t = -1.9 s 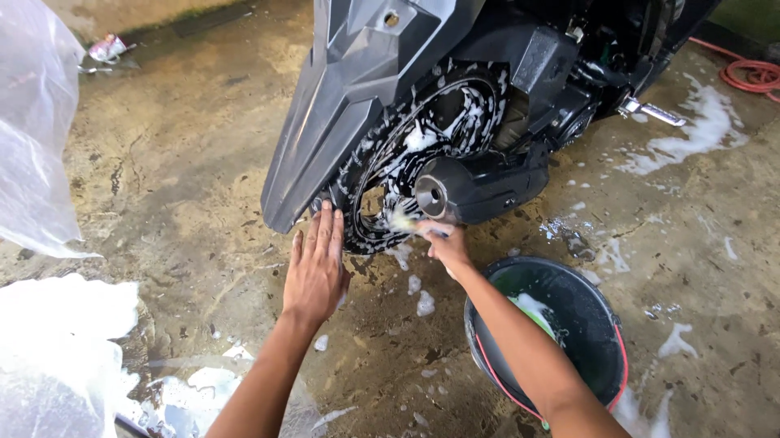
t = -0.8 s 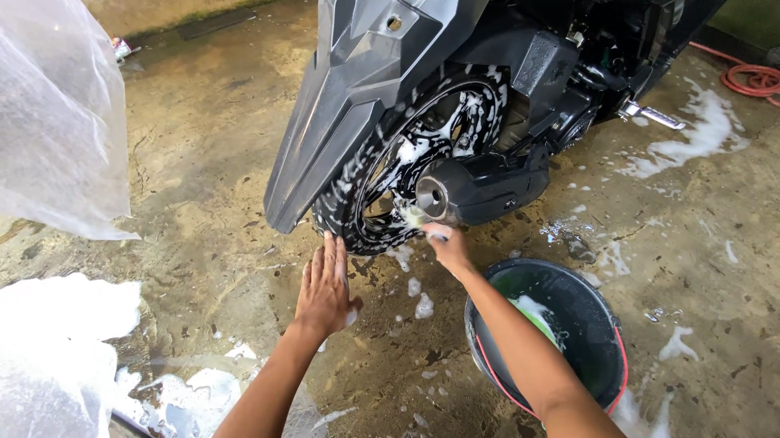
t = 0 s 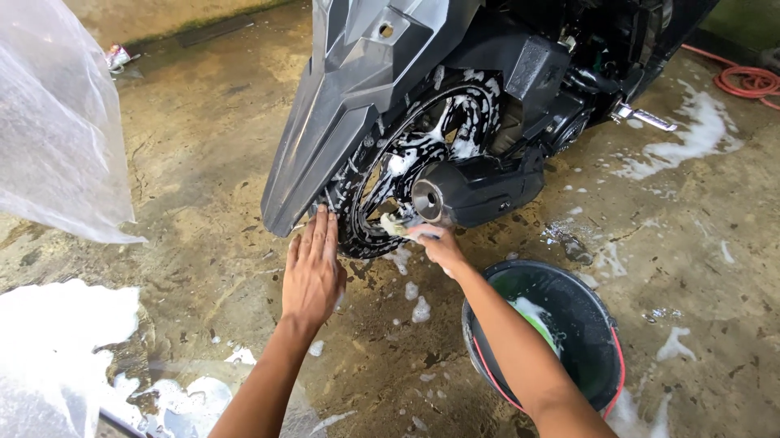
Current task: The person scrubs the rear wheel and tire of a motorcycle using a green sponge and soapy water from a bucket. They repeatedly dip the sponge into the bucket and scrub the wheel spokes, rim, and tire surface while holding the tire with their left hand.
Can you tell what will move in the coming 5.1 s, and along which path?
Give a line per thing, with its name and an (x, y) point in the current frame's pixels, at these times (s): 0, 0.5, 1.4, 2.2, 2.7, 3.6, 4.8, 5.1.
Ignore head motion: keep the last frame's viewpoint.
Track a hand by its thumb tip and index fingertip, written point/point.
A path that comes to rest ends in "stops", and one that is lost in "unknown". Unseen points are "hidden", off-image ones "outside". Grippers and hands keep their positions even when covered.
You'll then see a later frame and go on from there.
left hand: (334, 265)/(332, 214) (335, 272)/(330, 215) (339, 293)/(333, 237) (336, 260)/(324, 207) (338, 268)/(331, 210) (331, 272)/(330, 215) (337, 256)/(325, 206) (334, 263)/(324, 207)

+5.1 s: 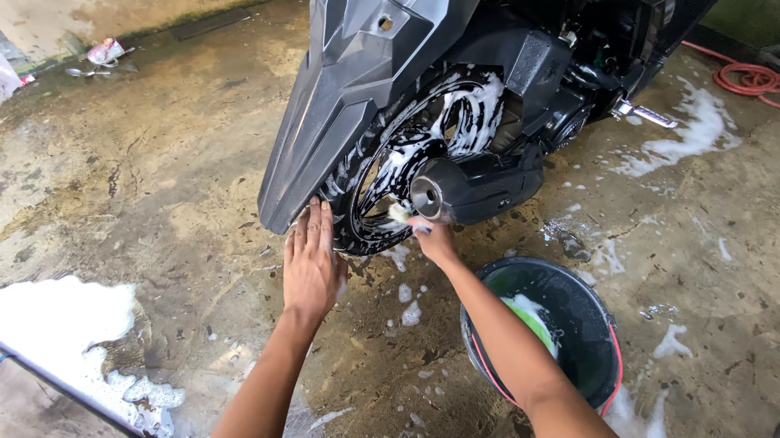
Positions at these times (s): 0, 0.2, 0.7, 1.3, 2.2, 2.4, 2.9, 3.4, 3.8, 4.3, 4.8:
small scrub brush with pale bristles: (403, 215) (390, 220) (389, 224) (396, 226) (397, 228) (402, 225) (407, 223) (402, 223) (402, 226) (400, 226) (389, 219)
left hand: (333, 260)/(323, 203) (336, 266)/(326, 205) (323, 283)/(324, 219) (319, 305)/(327, 243) (338, 254)/(327, 196) (334, 253)/(330, 194) (321, 264)/(331, 205) (331, 276)/(331, 233) (329, 300)/(336, 264) (336, 249)/(329, 197) (337, 256)/(323, 200)

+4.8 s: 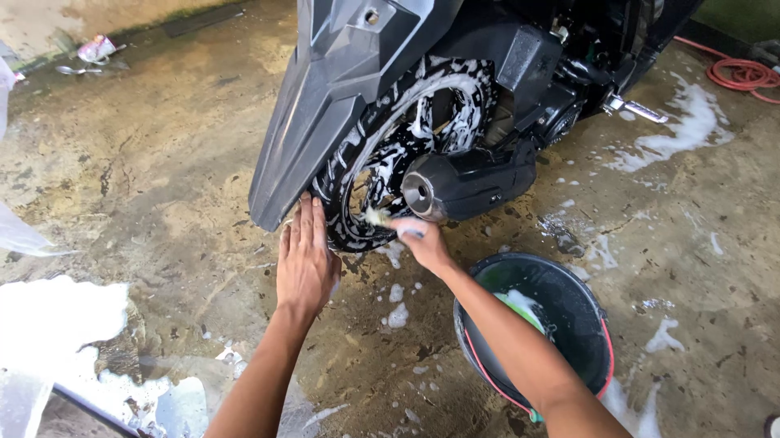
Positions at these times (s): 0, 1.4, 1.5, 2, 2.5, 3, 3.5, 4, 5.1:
small scrub brush with pale bristles: (381, 219) (391, 191) (396, 187) (398, 174) (398, 175) (395, 177) (392, 168) (389, 171) (397, 166)
black motorcycle rear wheel: (400, 155) (376, 149) (380, 149) (385, 154) stops
left hand: (328, 257)/(314, 200) (325, 248)/(314, 190) (327, 248)/(317, 191) (332, 254)/(320, 194) (339, 256)/(322, 196) stops
right hand: (402, 239)/(390, 227) (402, 208)/(421, 199) (401, 197)/(426, 193) (414, 182)/(429, 180) (416, 183)/(423, 188) (408, 187)/(414, 185) (404, 174)/(406, 178) (398, 181)/(407, 181) (412, 177)/(419, 173)

